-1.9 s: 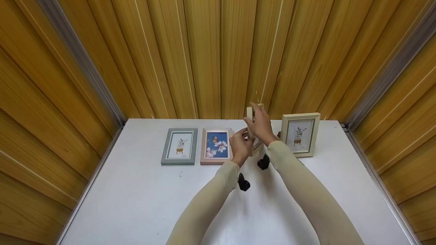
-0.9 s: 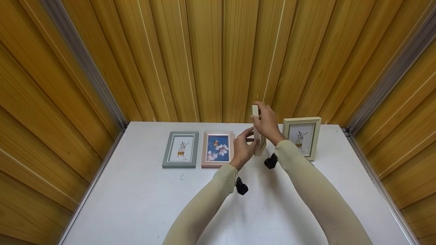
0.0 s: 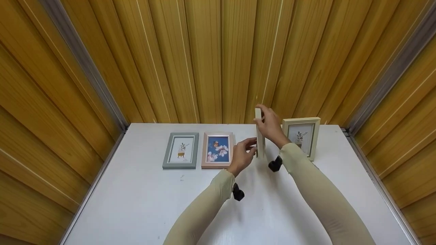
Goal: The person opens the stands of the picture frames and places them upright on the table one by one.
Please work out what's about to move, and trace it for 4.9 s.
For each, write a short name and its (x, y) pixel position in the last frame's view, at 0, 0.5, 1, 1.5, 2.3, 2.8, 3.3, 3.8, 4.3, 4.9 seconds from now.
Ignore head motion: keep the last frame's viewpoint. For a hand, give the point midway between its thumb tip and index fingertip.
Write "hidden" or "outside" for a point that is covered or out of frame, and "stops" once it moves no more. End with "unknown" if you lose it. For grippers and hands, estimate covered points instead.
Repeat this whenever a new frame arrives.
left hand: (261, 145) (257, 146) (248, 145) (246, 145) (262, 142) (263, 148) (262, 148) (262, 148) (258, 147) (249, 144)
right hand: (259, 115) (258, 117) (257, 118) (258, 119) (259, 116) (257, 119) (256, 119) (256, 119) (264, 116) (273, 129)

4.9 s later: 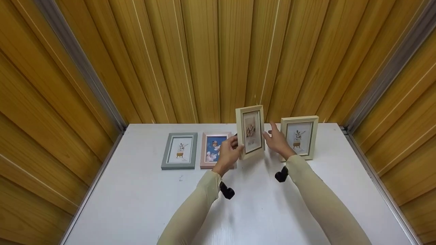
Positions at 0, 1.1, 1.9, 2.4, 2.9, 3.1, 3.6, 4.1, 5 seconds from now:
cream picture frame with bouquet photo: (251, 131) (253, 133) (256, 136) stops
left hand: (248, 143) (242, 136) (244, 136) (245, 137) (246, 139) (247, 139) (247, 139) (245, 136) (224, 132)
right hand: (271, 128) (272, 131) (274, 136) (274, 137) (274, 139) (274, 140) (275, 140) (277, 138) (266, 129)

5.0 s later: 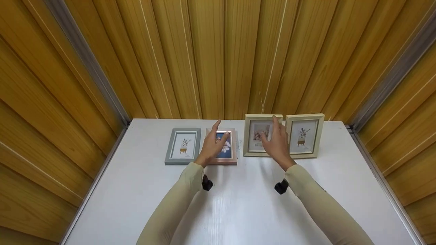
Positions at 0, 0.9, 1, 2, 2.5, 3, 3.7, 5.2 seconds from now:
pink picture frame with blue blossom photo: (223, 146) (223, 146) (223, 146) (220, 146) (221, 146) (221, 148) (219, 149) (214, 135)
left hand: (228, 128) (208, 133) (206, 133) (213, 142) (213, 143) (213, 146) (214, 154) (206, 144)
right hand: (271, 126) (237, 129) (237, 130) (232, 140) (231, 144) (232, 150) (233, 152) (229, 142)

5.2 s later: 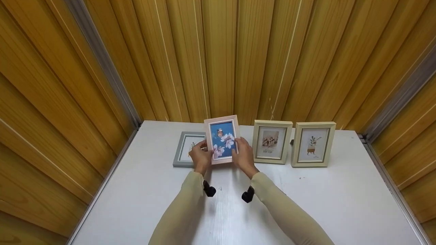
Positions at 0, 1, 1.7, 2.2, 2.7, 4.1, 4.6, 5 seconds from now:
left hand: (214, 148) (212, 142) (214, 148) (215, 147) (220, 151) (227, 151) (227, 154) (227, 154)
right hand: (237, 147) (242, 135) (243, 137) (241, 132) (237, 132) stops

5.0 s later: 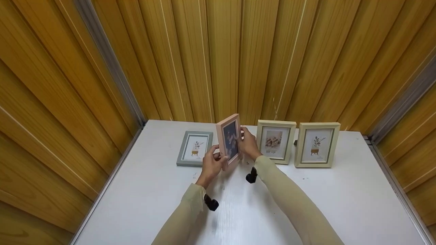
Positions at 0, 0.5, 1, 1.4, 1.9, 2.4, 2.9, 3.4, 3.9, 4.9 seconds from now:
left hand: (230, 154) (230, 149) (235, 147) (238, 145) (240, 144) (239, 144) (237, 149) (230, 148) (222, 147) (233, 142)
right hand: (241, 134) (244, 128) (233, 117) (230, 119) (231, 120) stops

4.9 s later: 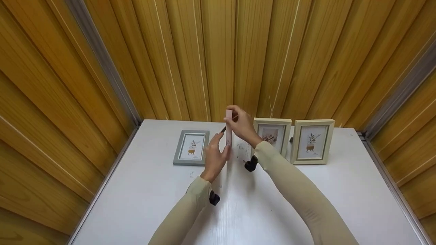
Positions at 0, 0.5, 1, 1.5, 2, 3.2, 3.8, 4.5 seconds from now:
left hand: (229, 140) (233, 142) (233, 148) (232, 148) (228, 147) (218, 146) (216, 144) (217, 135)
right hand: (229, 116) (228, 116) (227, 119) (226, 119) (227, 117) (241, 131) (242, 132) (245, 132)

